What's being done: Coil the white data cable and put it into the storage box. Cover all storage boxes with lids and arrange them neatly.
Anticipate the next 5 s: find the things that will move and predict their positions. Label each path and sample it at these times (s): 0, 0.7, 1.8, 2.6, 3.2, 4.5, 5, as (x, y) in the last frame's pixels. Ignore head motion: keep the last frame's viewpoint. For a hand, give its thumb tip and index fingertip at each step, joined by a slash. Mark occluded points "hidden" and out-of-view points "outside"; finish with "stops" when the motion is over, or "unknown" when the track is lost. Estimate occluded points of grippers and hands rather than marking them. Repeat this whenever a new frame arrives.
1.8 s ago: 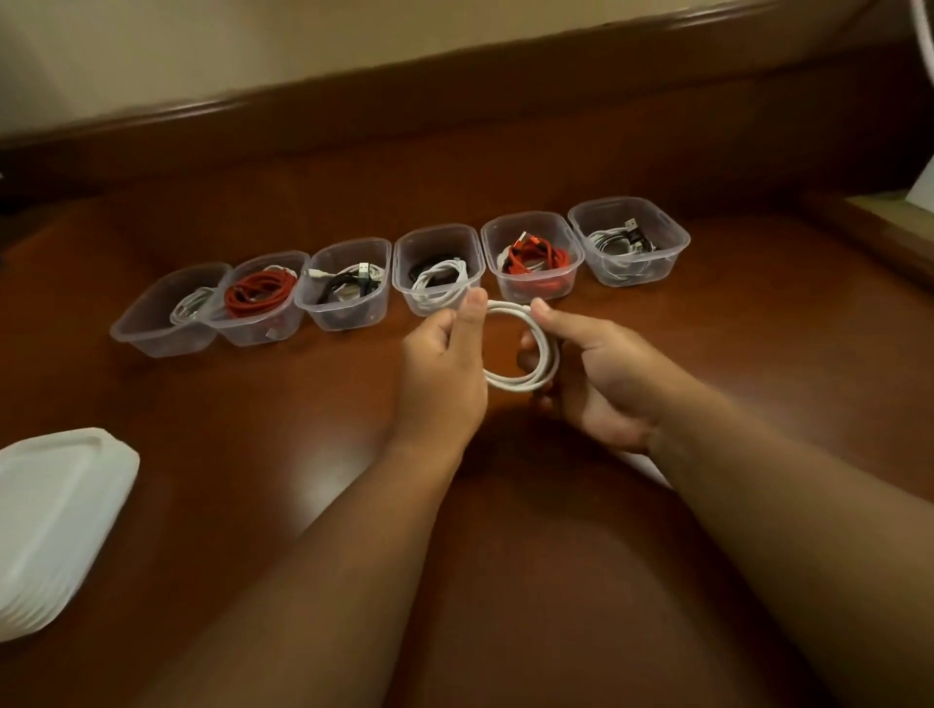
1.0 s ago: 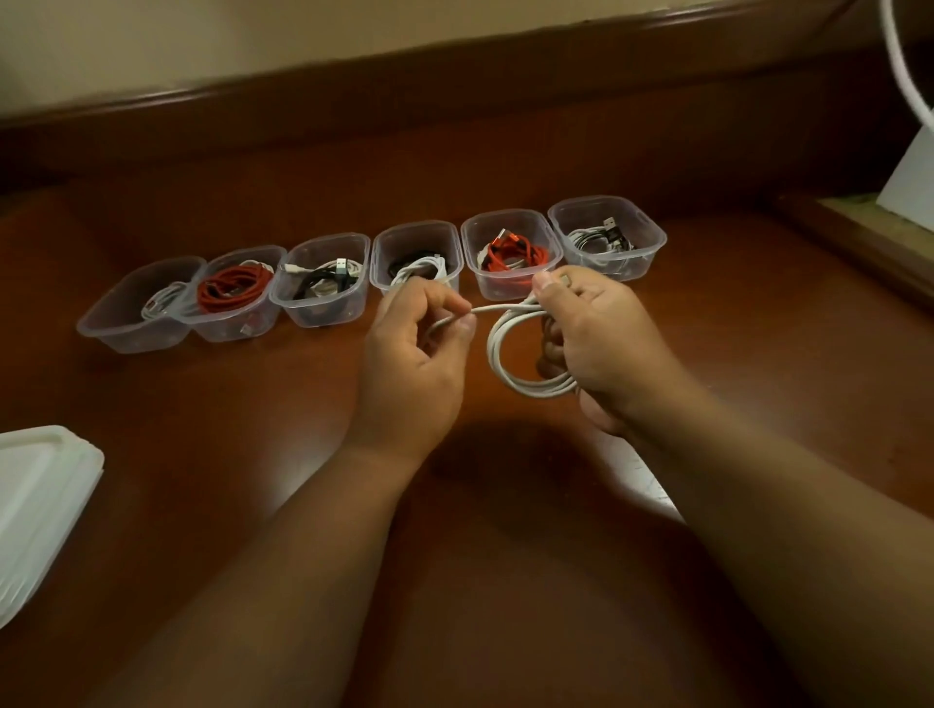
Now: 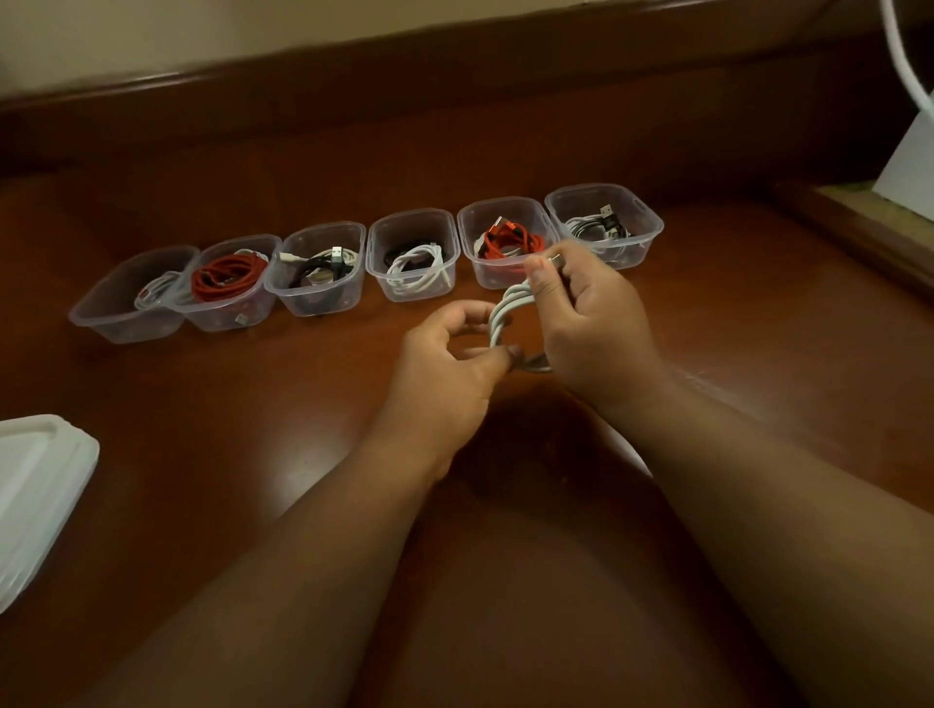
coiled white data cable: (525, 324) (543, 306) (497, 332) (370, 347) outside (165, 641) (165, 641)
clear box with white cables: (134, 295) (134, 295) (134, 295) (134, 295) (134, 295) (132, 298) (105, 391)
left hand: (516, 347)/(517, 315) (499, 321)/(495, 322) (473, 322)/(472, 294) (363, 333)/(366, 287) (54, 277)/(55, 268) (126, 315)/(123, 326) (194, 390)/(181, 415)
right hand: (534, 259)/(533, 294) (579, 241)/(557, 261) (533, 283)/(506, 306) (416, 309)/(415, 333) (210, 378)/(228, 327) (213, 407)/(236, 350) (263, 460)/(281, 394)

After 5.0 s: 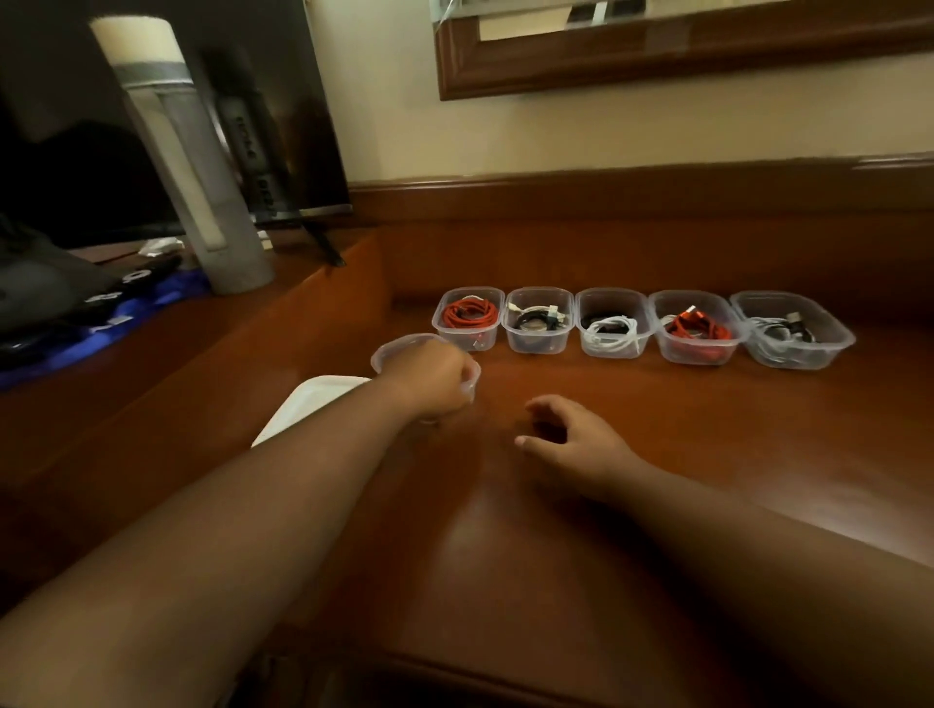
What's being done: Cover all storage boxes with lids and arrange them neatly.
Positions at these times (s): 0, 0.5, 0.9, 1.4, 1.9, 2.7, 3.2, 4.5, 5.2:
clear box with white cables: (420, 371) (544, 477) (531, 483) (532, 478) (532, 488) (544, 502) (553, 503) (443, 385) (414, 321)
white plastic lid: (309, 403) (309, 403) (326, 419) (348, 423) (515, 450) (533, 453) (544, 457) (430, 359) (409, 300)
left hand: (467, 384)/(457, 399) (541, 546)/(559, 513) (363, 439)/(364, 430) (381, 425)/(379, 382) (595, 483)/(601, 427) (581, 459)/(549, 401) (608, 495)/(580, 405) (464, 391)/(450, 359) (408, 339)/(412, 300)
right hand: (514, 441)/(522, 401) (534, 555)/(584, 409) (529, 562)/(577, 406) (529, 557)/(579, 410) (530, 540)/(570, 420) (531, 538)/(575, 412) (534, 529)/(571, 416) (507, 430)/(502, 383) (474, 369)/(466, 324)

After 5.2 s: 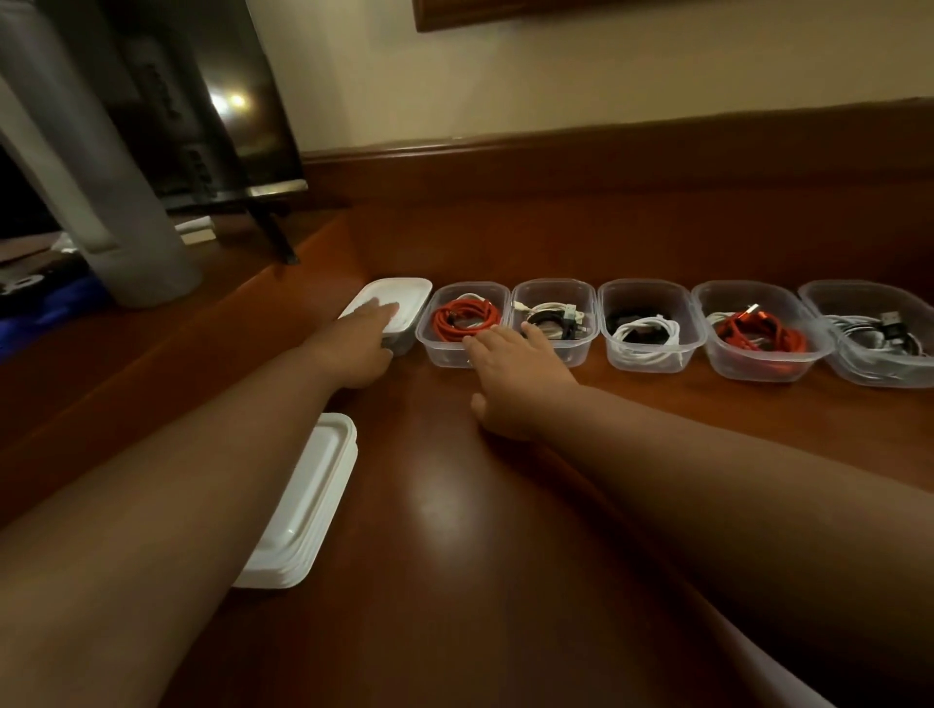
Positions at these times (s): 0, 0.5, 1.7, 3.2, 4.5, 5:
clear box with red cable: (464, 324) (487, 448) (579, 589) (633, 608) (639, 603) (643, 587)
white plastic lid: (299, 493) (286, 495) (534, 543) (628, 561) (638, 563) (640, 549)
left hand: (388, 351)/(393, 300) (339, 476)/(329, 460) (506, 556)/(528, 517) (701, 666)/(595, 479) (732, 688)/(598, 464) (737, 663)/(612, 472)
right hand: (471, 393)/(461, 333) (520, 559)/(494, 451) (620, 620)/(602, 545) (701, 555)/(668, 467) (632, 521)/(620, 446) (643, 510)/(621, 447)

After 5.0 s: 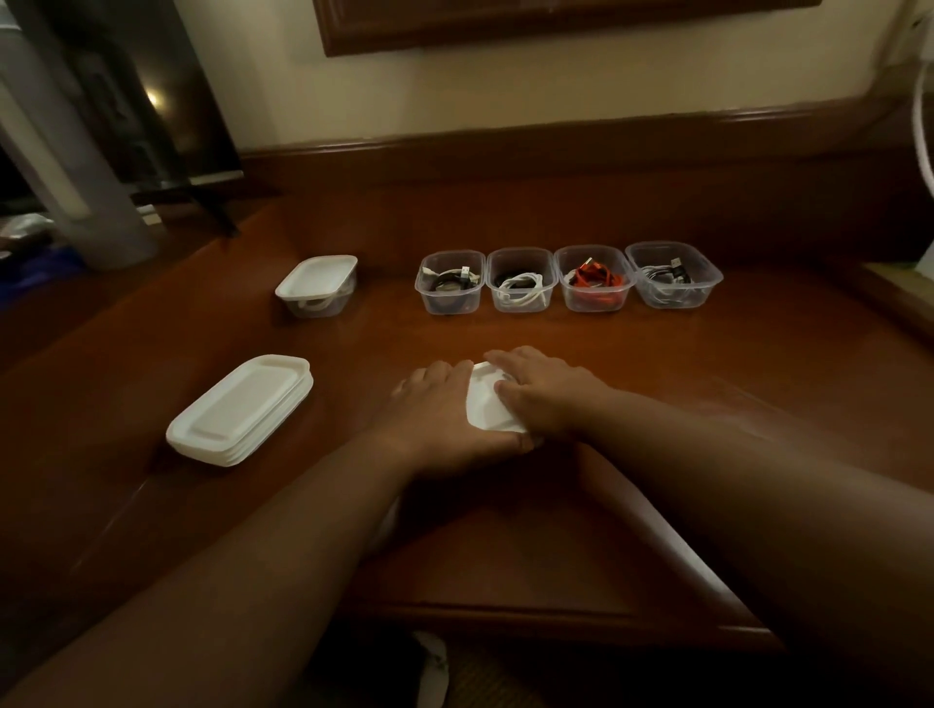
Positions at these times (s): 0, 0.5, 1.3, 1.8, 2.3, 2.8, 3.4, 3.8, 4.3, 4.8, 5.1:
clear box with red cable: (493, 423) (476, 435) (385, 302) (388, 294) stops
clear box with black and cream cables: (451, 282) (451, 282) (451, 282) (448, 276) (449, 278) (447, 318) (481, 430) (498, 431) (514, 437) (517, 447) (516, 445)
white plastic lid: (489, 397) (461, 408) (380, 280) stops
white plastic lid: (239, 403) (239, 403) (239, 403) (239, 403) (239, 403) (239, 403) (257, 419) (449, 407) (477, 417) (503, 417) (504, 415)
left hand: (533, 439)/(478, 361) (473, 477)/(483, 397) (385, 318)/(382, 277) (388, 312)/(381, 266) (363, 316)/(340, 263) (323, 363)/(315, 354) (274, 423)/(286, 383) (448, 438)/(470, 407) (485, 456)/(488, 426) (525, 469)/(506, 373) (531, 461)/(494, 360)
right hand: (493, 378)/(486, 348) (474, 377)/(481, 322) (433, 325)/(435, 277) (432, 325)/(433, 277) (437, 320)/(435, 280) (441, 368)/(434, 324) (505, 478)/(529, 420) (508, 479)/(543, 369) (511, 469)/(543, 367) (514, 465)/(544, 368) (527, 444)/(541, 370)

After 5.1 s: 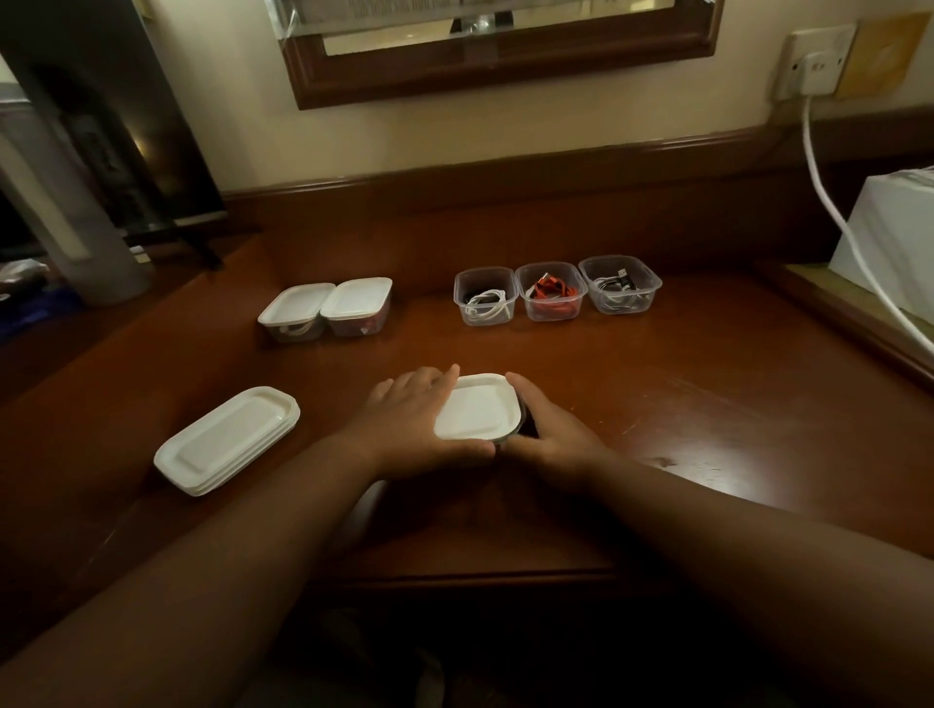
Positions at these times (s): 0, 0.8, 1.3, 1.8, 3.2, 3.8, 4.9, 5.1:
clear box with black and cream cables: (479, 435) (468, 428) (468, 437) (440, 391) (418, 309) stops
clear box with black and white cables: (486, 296) (486, 296) (486, 296) (486, 296) (429, 403) (432, 430) (458, 441) (458, 442)
white plastic lid: (464, 407) (460, 397) (450, 408) (438, 365) (417, 291) stops
white plastic lid: (226, 436) (226, 436) (226, 436) (226, 436) (228, 428) (233, 424) (446, 416) (447, 415)
left hand: (491, 446)/(459, 366) (493, 419)/(452, 363) (473, 485)/(483, 389) (448, 409)/(456, 344) (274, 438)/(278, 412) (252, 447)/(251, 428) (472, 445)/(445, 374) (474, 450)/(452, 377)
right hand: (489, 434)/(500, 371) (498, 400)/(496, 357) (502, 386)/(485, 347) (464, 320)/(481, 320) (443, 448)/(444, 423) (456, 465)/(476, 423) (481, 422)/(481, 377) (478, 421)/(484, 377)

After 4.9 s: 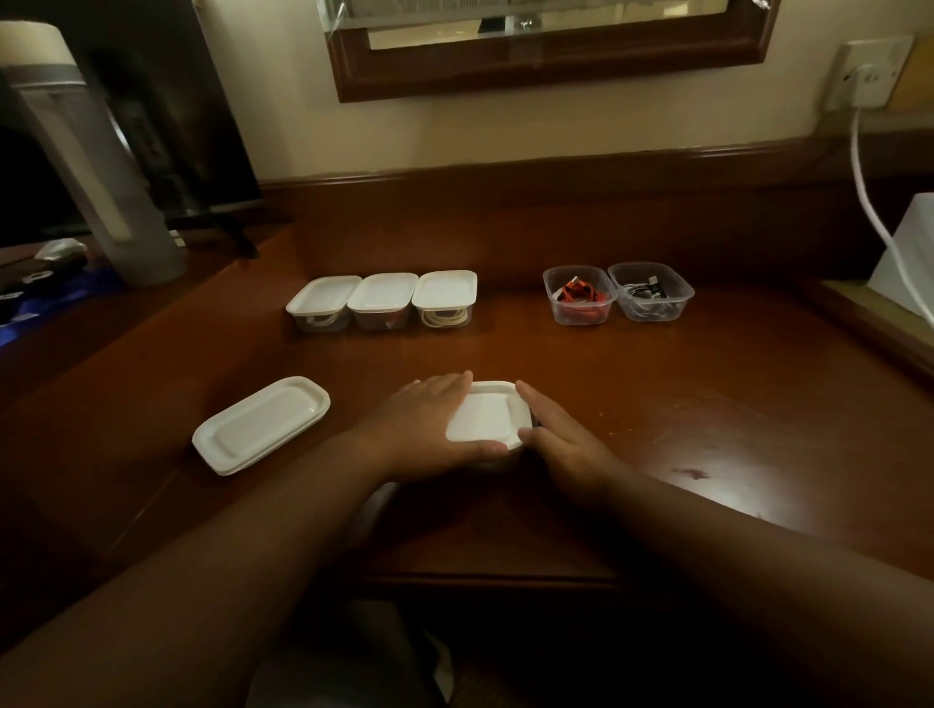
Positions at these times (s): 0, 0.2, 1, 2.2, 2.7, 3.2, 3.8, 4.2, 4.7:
clear box with black and white cables: (486, 441) (485, 441) (484, 434) (514, 304) stops
clear box with orange-red and white cables: (579, 295) (579, 295) (579, 295) (580, 289) (580, 289) (580, 293) (557, 362) (463, 428) (474, 433)
white plastic lid: (476, 415) (476, 414) (479, 408) (512, 286) stops
white plastic lid: (261, 423) (261, 423) (261, 423) (261, 423) (261, 423) (261, 423) (261, 423) (280, 417) (296, 412)
left hand: (503, 445)/(475, 373) (504, 451)/(482, 376) (507, 445)/(481, 370) (519, 317)/(523, 286) (520, 316)/(523, 284) (502, 328)/(471, 285) (366, 380)/(350, 380) (265, 447)/(283, 438) (285, 448)/(286, 430)
right hand: (511, 423)/(512, 378) (508, 421)/(514, 377) (507, 416)/(511, 368) (566, 322)/(566, 297) (565, 320)/(566, 297) (572, 316)/(565, 307) (534, 415)/(523, 378) (491, 489)/(489, 433) (518, 462)/(514, 408)

